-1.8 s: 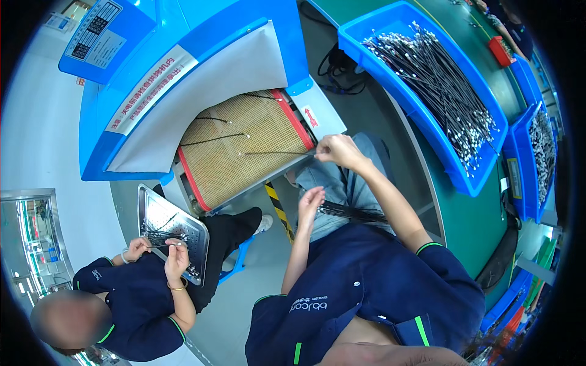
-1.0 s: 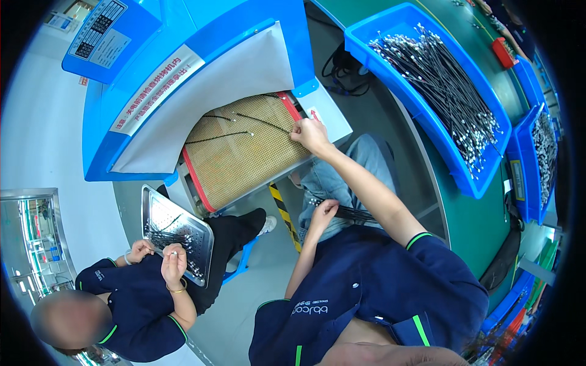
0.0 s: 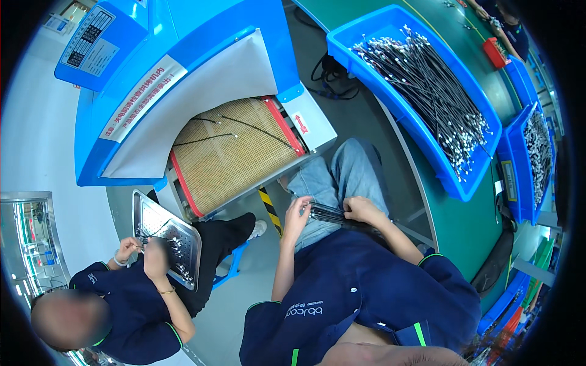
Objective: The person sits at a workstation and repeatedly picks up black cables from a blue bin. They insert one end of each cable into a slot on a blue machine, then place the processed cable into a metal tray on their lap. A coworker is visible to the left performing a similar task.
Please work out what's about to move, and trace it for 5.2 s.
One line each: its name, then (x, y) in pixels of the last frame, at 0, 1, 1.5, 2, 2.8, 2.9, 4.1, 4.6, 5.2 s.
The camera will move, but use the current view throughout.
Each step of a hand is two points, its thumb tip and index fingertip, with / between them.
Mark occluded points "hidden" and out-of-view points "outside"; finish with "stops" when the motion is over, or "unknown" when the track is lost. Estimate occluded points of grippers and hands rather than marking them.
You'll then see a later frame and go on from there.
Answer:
black cable with white connectors: hidden (353, 184) (354, 172) (355, 178) (353, 184) (353, 184) (357, 191) (353, 186) (350, 182)
left hand: (310, 205)/(310, 198) (315, 196)/(316, 191) (310, 189)/(305, 184) (319, 194)/(320, 189) (321, 198)/(326, 196) (321, 197)/(325, 196) (329, 206)/(328, 206) (319, 200)/(317, 193) (312, 199)/(310, 194)
right hand: (346, 215)/(348, 210) (339, 192)/(336, 187) (344, 181)/(338, 174) (336, 190)/(331, 185) (334, 199)/(330, 194) (334, 200)/(330, 195) (335, 203)/(332, 196) (328, 200)/(325, 194) (328, 193)/(327, 188)

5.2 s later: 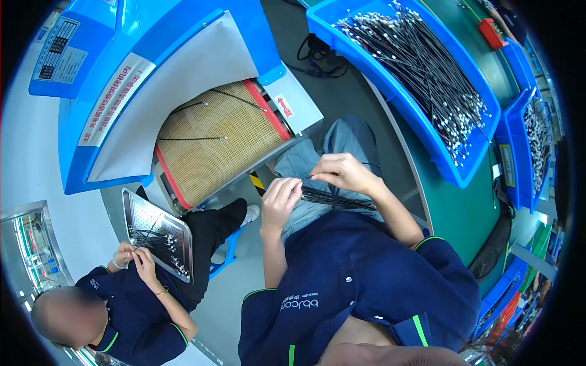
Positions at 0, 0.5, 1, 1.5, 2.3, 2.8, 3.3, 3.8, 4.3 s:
black cable with white connectors: (339, 167) (314, 158) (307, 165) (262, 174) (255, 181) (258, 180) (263, 178) (260, 177) (237, 147)
left hand: (299, 186)/(297, 181) (266, 175)/(261, 169) (293, 168)/(293, 160) (256, 178)/(255, 172) (260, 175)/(261, 170) (259, 176)/(261, 171) (256, 178)/(257, 173) (260, 175)/(260, 170) (296, 176)/(292, 166)
right hand: (315, 180)/(315, 174) (334, 160)/(331, 154) (310, 167)/(312, 162) (313, 159)/(315, 153) (320, 157)/(320, 153) (320, 161)/(321, 157) (323, 166)/(322, 162) (310, 166)/(313, 158) (284, 145)/(291, 141)

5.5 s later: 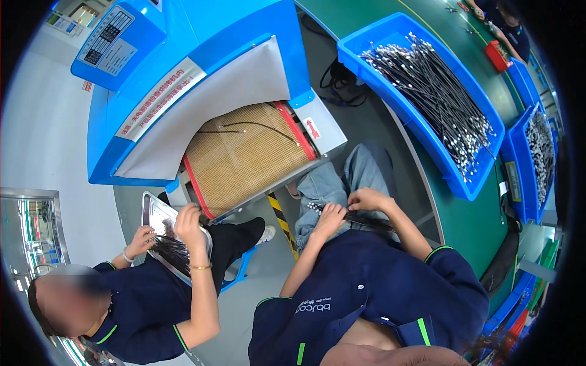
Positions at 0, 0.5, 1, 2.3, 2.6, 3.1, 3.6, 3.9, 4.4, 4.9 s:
bundle of black cables: (353, 217) (346, 201) (344, 204) (346, 202) (361, 184) (440, 103) hidden hidden hidden hidden
black cable with white connectors: hidden hidden hidden hidden hidden hidden hidden (436, 114) (432, 113) (422, 119)
left hand: (343, 222)/(345, 211) (338, 211)/(336, 202) (329, 213)/(325, 199) (321, 213)/(319, 206) (319, 225)/(320, 219) (340, 229)/(342, 224) (339, 225)/(341, 220) (336, 223)/(337, 217) (309, 198)/(310, 191) (313, 199)/(312, 189)
right hand: (349, 206)/(349, 201) (354, 204)/(352, 195) (353, 202)/(353, 198) (353, 204)/(349, 195) (366, 194)/(361, 183) (426, 125)/(439, 95) (421, 120)/(427, 111) (433, 113)/(435, 110) (437, 113)/(434, 102) (429, 129)/(422, 116)

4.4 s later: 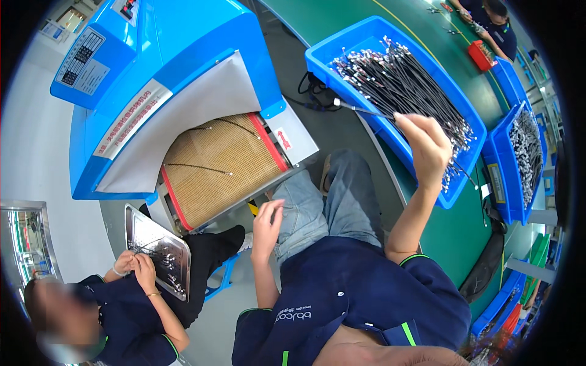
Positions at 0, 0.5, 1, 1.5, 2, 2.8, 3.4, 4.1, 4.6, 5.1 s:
black cable with white connectors: (403, 122) (391, 128) (342, 186) (339, 189) (337, 188) (337, 189) (325, 193) (306, 192) (283, 196) (280, 197)
left hand: (281, 209)/(282, 202) (285, 210)/(284, 200) (278, 209)/(276, 201) (284, 217)/(281, 210) (286, 214)/(283, 208) (286, 215)/(285, 212) (274, 217)/(272, 213) (287, 201)/(281, 190) (266, 204)/(267, 197) (261, 206)/(262, 200)
right hand: (409, 122)/(405, 110) (400, 138)/(392, 125) (329, 197)/(319, 189) (304, 210)/(301, 204) (307, 210)/(301, 204) (305, 210)/(301, 205) (316, 201)/(313, 195) (315, 196)/(314, 189) (329, 186)/(329, 180) (330, 187)/(330, 181)

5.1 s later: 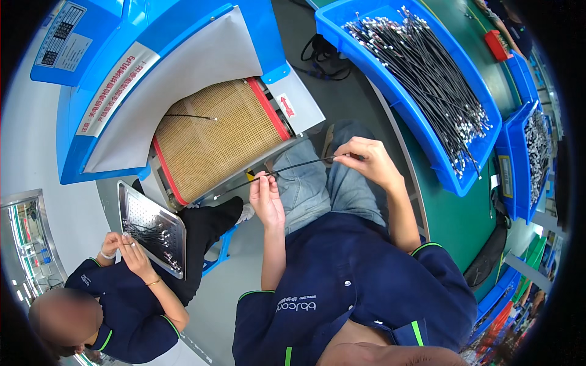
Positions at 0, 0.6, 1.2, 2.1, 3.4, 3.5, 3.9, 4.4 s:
black cable with white connectors: (282, 169) (281, 172) (281, 173) (251, 159) (228, 116) stops
left hand: (261, 179)/(262, 172) (262, 180)/(263, 174) (267, 178)/(269, 171) (279, 170)/(281, 164) (298, 190)/(300, 186) (297, 189)/(299, 185) (291, 187)/(293, 184) (267, 171)/(266, 164)
right hand: (339, 160)/(339, 154) (342, 168)/(343, 163) (347, 162)/(346, 153) (302, 154)/(305, 149) (383, 70)/(383, 66) (417, 84)/(420, 79) (420, 102)/(426, 102) (421, 107)/(419, 96)

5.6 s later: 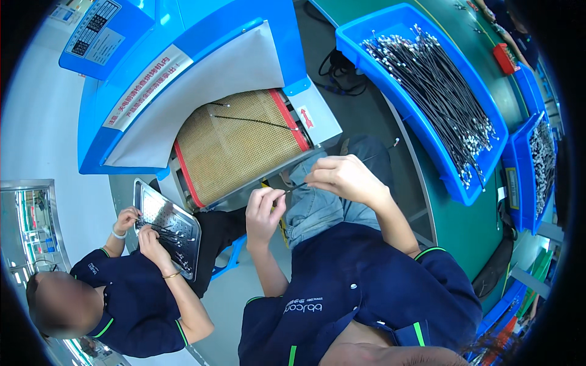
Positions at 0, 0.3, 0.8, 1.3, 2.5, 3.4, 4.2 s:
black cable with white connectors: (337, 174) (337, 171) (340, 170) (340, 170) (338, 172) (317, 166) (291, 176)
left hand: (282, 196)/(280, 191) (290, 194)/(285, 188) (291, 192)/(289, 189) (296, 192)/(291, 184) (293, 193)/(290, 189) (297, 182)/(288, 168) (281, 181)/(282, 175)
right hand: (313, 187)/(312, 179) (317, 184)/(316, 177) (322, 184)/(319, 177) (320, 181)/(318, 173) (320, 185)/(319, 178) (333, 169)/(332, 163) (333, 170)/(333, 163)

